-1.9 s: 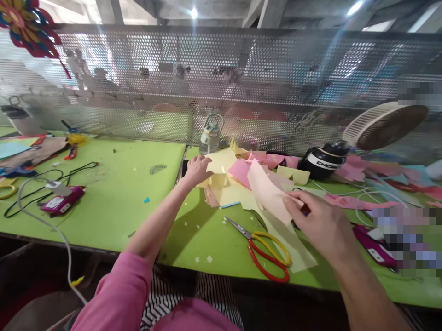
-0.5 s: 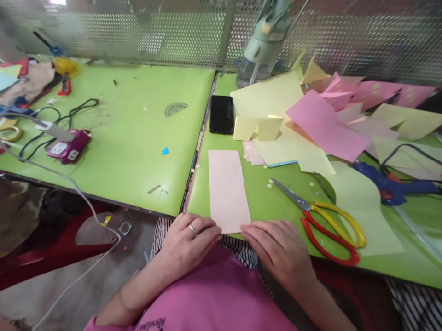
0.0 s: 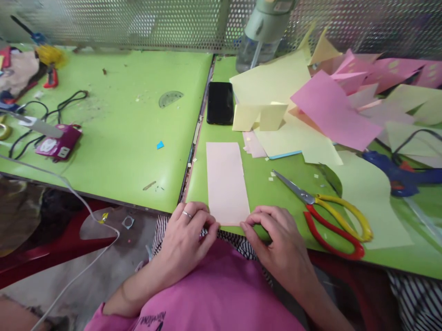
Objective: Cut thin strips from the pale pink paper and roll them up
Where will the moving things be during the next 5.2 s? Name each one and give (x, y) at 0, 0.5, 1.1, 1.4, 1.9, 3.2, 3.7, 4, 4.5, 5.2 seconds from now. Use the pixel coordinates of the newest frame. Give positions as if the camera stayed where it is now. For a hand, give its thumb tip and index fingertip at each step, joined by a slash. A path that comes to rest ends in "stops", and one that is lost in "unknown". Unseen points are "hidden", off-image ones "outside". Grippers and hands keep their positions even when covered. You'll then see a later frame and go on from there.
pale pink paper sheet: (227, 184) (230, 181) (234, 179) (234, 178) (234, 178) (236, 179) (244, 179) (245, 178) (241, 192) (261, 278)
left hand: (214, 221)/(213, 223) (215, 217)/(215, 218) (216, 211)/(217, 212) (224, 224)/(236, 216) (221, 235)/(234, 221) (210, 237)/(220, 216) (220, 232)/(234, 217) (222, 232)/(226, 215) (226, 234)/(236, 230) (264, 218)/(254, 216)
right hand: (243, 222)/(247, 225) (243, 218)/(249, 223) (248, 215)/(255, 221) (248, 216)/(252, 218) (250, 231)/(241, 217) (256, 237)/(248, 219) (257, 232)/(256, 218) (257, 231)/(257, 220) (251, 238)/(252, 237) (321, 239)/(317, 236)

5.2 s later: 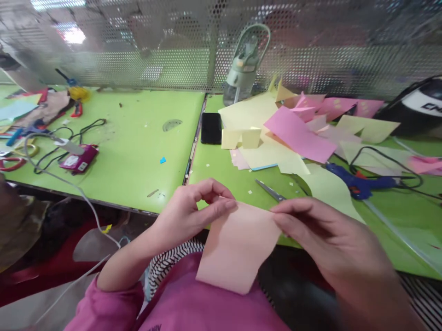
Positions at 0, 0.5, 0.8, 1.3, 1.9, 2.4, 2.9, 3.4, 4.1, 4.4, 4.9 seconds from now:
pale pink paper sheet: (237, 246) (229, 246) (229, 232) (232, 228) (235, 238) (239, 233) (239, 234) (240, 234) (238, 232) (229, 232) (234, 227)
left hand: (236, 201)/(231, 203) (237, 198)/(235, 200) (224, 193)/(228, 195) (236, 216)/(232, 217) (239, 229)/(240, 217) (237, 224)/(237, 223) (241, 224)/(241, 221) (240, 225)/(239, 223) (239, 218)/(238, 219) (232, 207)/(229, 213) (239, 214)/(232, 214)
right hand: (274, 214)/(275, 215) (248, 205)/(246, 206) (256, 207)/(252, 206) (261, 227)/(241, 221) (253, 224)/(252, 221) (253, 223)/(251, 221) (248, 223)/(247, 222) (249, 225)/(246, 225) (260, 221)/(260, 224) (255, 218)/(256, 223) (252, 217)/(253, 222)

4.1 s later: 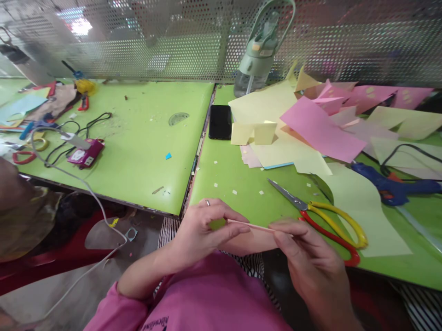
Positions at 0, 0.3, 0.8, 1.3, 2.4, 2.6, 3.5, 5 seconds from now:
pale pink paper sheet: (249, 240) (238, 237) (244, 232) (244, 232) (245, 240) (244, 238) (256, 241) (244, 233)
left hand: (250, 225)/(249, 225) (242, 211)/(238, 217) (250, 220)/(241, 218) (250, 220)/(241, 223) (248, 226)/(246, 227) (246, 224)/(242, 227) (246, 214)/(246, 205) (259, 211)/(254, 215)
right hand: (274, 229)/(273, 232) (267, 224)/(268, 229) (264, 224)/(265, 229) (267, 226)/(263, 230) (255, 229)/(254, 234) (264, 228)/(262, 234) (278, 226)/(277, 237) (279, 220)/(275, 211)

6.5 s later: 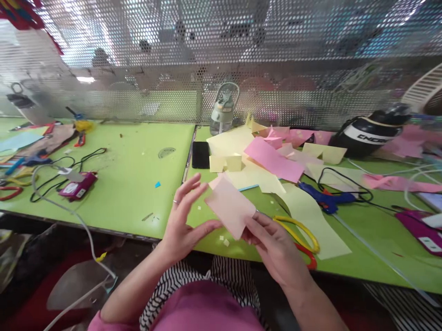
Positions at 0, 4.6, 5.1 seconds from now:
pale pink paper sheet: (231, 206) (216, 238) (216, 237)
left hand: (218, 222)/(208, 185) (218, 244)/(223, 239) (216, 238)/(222, 225)

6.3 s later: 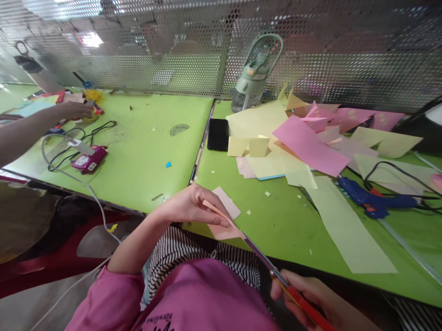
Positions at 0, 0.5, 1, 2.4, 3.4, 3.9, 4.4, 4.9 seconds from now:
pale pink paper sheet: (224, 223) (228, 239) (234, 238) (211, 232) (212, 233) (239, 236) (220, 259) (250, 299)
scissors with red and yellow handles: (279, 276) hidden hidden (284, 326) (282, 319) (290, 310) (297, 302) (332, 329)
left hand: (229, 229)/(234, 225) (249, 233)/(244, 224) (256, 218)/(262, 198) (236, 255)/(257, 246) (235, 262)/(255, 252) (240, 243)/(245, 209) (241, 228)/(231, 223) (263, 303)/(255, 294)

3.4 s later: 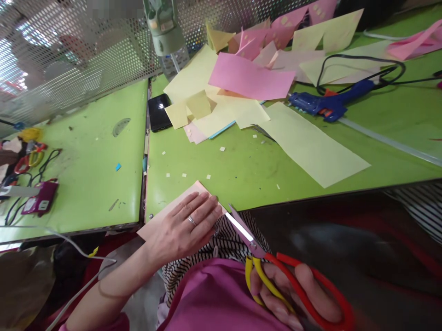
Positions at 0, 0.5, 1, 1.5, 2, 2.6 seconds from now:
pale pink paper sheet: (176, 211) (195, 202) (193, 232) (215, 260) (207, 256) (204, 235)
scissors with red and yellow handles: (268, 261) (271, 250) (275, 238) (299, 251) (313, 264) (300, 222)
left hand: (212, 229)/(223, 210) (204, 208)/(187, 172) (204, 193)/(195, 193) (219, 259)/(212, 253) (212, 260)/(219, 253) (192, 228)/(208, 220)

